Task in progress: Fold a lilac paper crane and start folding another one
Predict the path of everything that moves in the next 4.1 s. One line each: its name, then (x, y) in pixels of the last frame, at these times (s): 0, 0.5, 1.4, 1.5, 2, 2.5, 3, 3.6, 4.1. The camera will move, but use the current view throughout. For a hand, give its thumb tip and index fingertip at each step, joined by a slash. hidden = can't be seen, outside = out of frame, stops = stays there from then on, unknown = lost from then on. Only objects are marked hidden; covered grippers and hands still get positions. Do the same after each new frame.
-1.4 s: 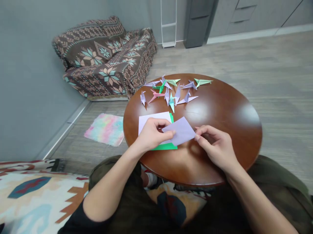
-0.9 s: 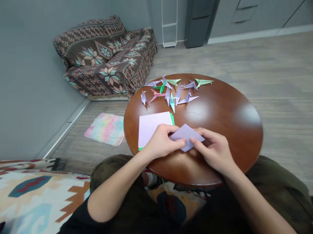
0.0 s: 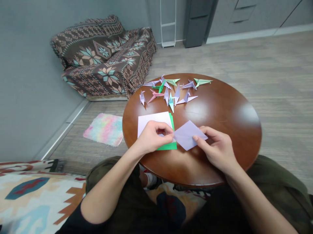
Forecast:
folded lilac origami paper: (189, 135) (192, 133) (175, 134) (180, 135) (184, 133) (180, 122) (181, 113) (179, 119) (176, 119)
left hand: (171, 138)/(173, 139) (190, 136)/(188, 139) (177, 138)/(171, 141) (181, 140)/(176, 141) (190, 138)/(184, 138) (171, 126)/(170, 128) (158, 114)/(159, 116) (183, 131)/(186, 110) (180, 126)/(181, 112)
right hand: (193, 136)/(196, 142) (194, 135)/(194, 139) (196, 137)/(195, 137) (190, 140)/(189, 139) (192, 134)/(192, 139) (187, 124)/(188, 127) (191, 115)/(194, 120) (182, 120)/(187, 129) (178, 126)/(181, 117)

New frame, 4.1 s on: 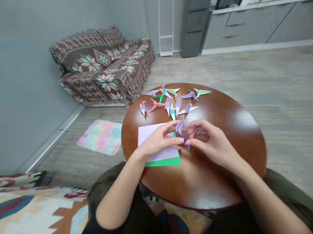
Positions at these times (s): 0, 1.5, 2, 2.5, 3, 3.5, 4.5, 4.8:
folded lilac origami paper: (181, 133) (186, 129) (183, 131) (185, 136) (189, 133) (197, 154) (196, 158) (182, 134)
left hand: (186, 142)/(185, 124) (180, 136)/(183, 121) (176, 135)/(178, 120) (176, 129)/(178, 123) (184, 140)/(184, 126) (191, 148)/(193, 155) (202, 146)/(198, 159) (182, 126)/(185, 133)
right hand: (183, 141)/(186, 131) (191, 135)/(191, 122) (192, 136)/(194, 113) (201, 135)/(201, 117) (204, 131)/(207, 129) (201, 146)/(198, 148) (201, 129)/(201, 124) (193, 131)/(198, 132)

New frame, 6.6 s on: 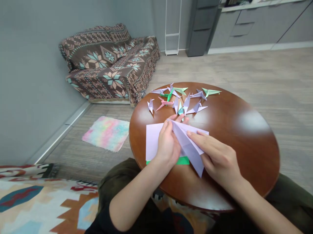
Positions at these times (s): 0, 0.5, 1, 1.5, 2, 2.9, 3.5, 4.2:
folded lilac origami paper: (189, 142) (189, 141) (191, 142) (194, 141) (187, 146) (198, 156) (198, 148) (200, 148)
left hand: (171, 120)/(175, 118) (174, 120)/(182, 115) (185, 126)/(186, 116) (187, 125)/(189, 114) (192, 128)/(196, 121) (203, 154)/(194, 154) (200, 148)/(192, 151) (203, 141)/(202, 137)
right hand: (200, 147)/(186, 134) (201, 145)/(188, 129) (203, 144)/(188, 125) (200, 140)/(192, 126) (191, 160)/(182, 136) (212, 147)/(215, 150) (207, 145)/(215, 147) (212, 140)/(218, 128)

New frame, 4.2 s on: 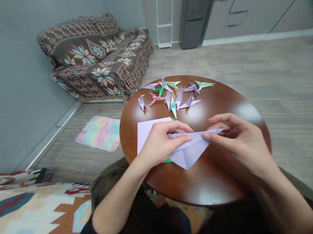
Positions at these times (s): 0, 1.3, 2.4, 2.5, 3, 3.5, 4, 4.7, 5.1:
folded lilac origami paper: (191, 146) (191, 144) (208, 171) (209, 172) (206, 169) (208, 172) (203, 167) stops
left hand: (193, 138)/(193, 134) (189, 140)/(192, 138) (201, 132)/(197, 139) (198, 133)/(197, 138) (205, 141)/(193, 138) (198, 135)/(195, 137) (204, 141)/(195, 144) (201, 139)/(192, 143) (198, 130)/(190, 137)
right hand: (203, 136)/(209, 123) (201, 136)/(203, 136) (199, 152)/(207, 156) (198, 154)/(207, 157) (195, 152)/(202, 156) (193, 151)/(199, 159) (192, 149)/(192, 153) (192, 149)/(194, 156) (191, 156)/(196, 160)

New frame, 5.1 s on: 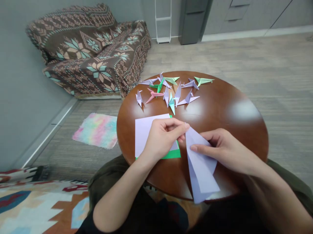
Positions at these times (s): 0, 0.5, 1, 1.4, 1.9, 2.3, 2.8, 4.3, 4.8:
folded lilac origami paper: (201, 164) (199, 164) (195, 164) (195, 166) (195, 167) (196, 168) (194, 169) (196, 162) (193, 155)
left hand: (197, 126)/(188, 134) (200, 131)/(191, 138) (200, 131)/(191, 137) (200, 131)/(190, 138) (197, 133)/(190, 139) (197, 134)/(187, 144) (188, 118)/(186, 129) (196, 127)/(188, 133) (201, 135)/(194, 138)
right hand: (190, 153)/(194, 156) (189, 152)/(187, 154) (187, 151)/(183, 151) (187, 153)/(190, 158) (184, 152)/(187, 156) (185, 142)/(190, 152) (184, 144)/(188, 154) (186, 141)/(187, 148) (191, 137)/(193, 143)

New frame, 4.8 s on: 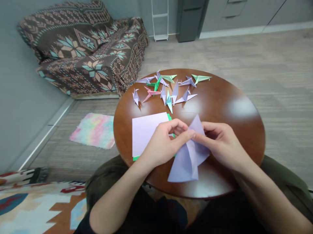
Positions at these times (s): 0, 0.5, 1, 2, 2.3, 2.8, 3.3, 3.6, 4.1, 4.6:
folded lilac origami paper: (190, 153) (188, 149) (189, 150) (191, 157) (195, 162) (204, 174) (208, 186) (213, 191) (196, 175) (195, 176)
left hand: (198, 134)/(191, 137) (195, 141)/(188, 155) (195, 144)/(186, 156) (197, 146)/(181, 155) (200, 142)/(188, 150) (191, 146)/(187, 144) (186, 153)/(186, 154) (179, 152)/(179, 154) (192, 144)/(183, 147) (193, 132)/(177, 144)
right hand: (188, 135)/(190, 141) (191, 132)/(193, 134) (191, 134)/(194, 136) (192, 132)/(201, 141) (189, 139)/(197, 144) (187, 152)/(196, 156) (189, 161)/(198, 165) (189, 165)/(201, 169) (184, 153)/(196, 157) (181, 148)/(189, 155)

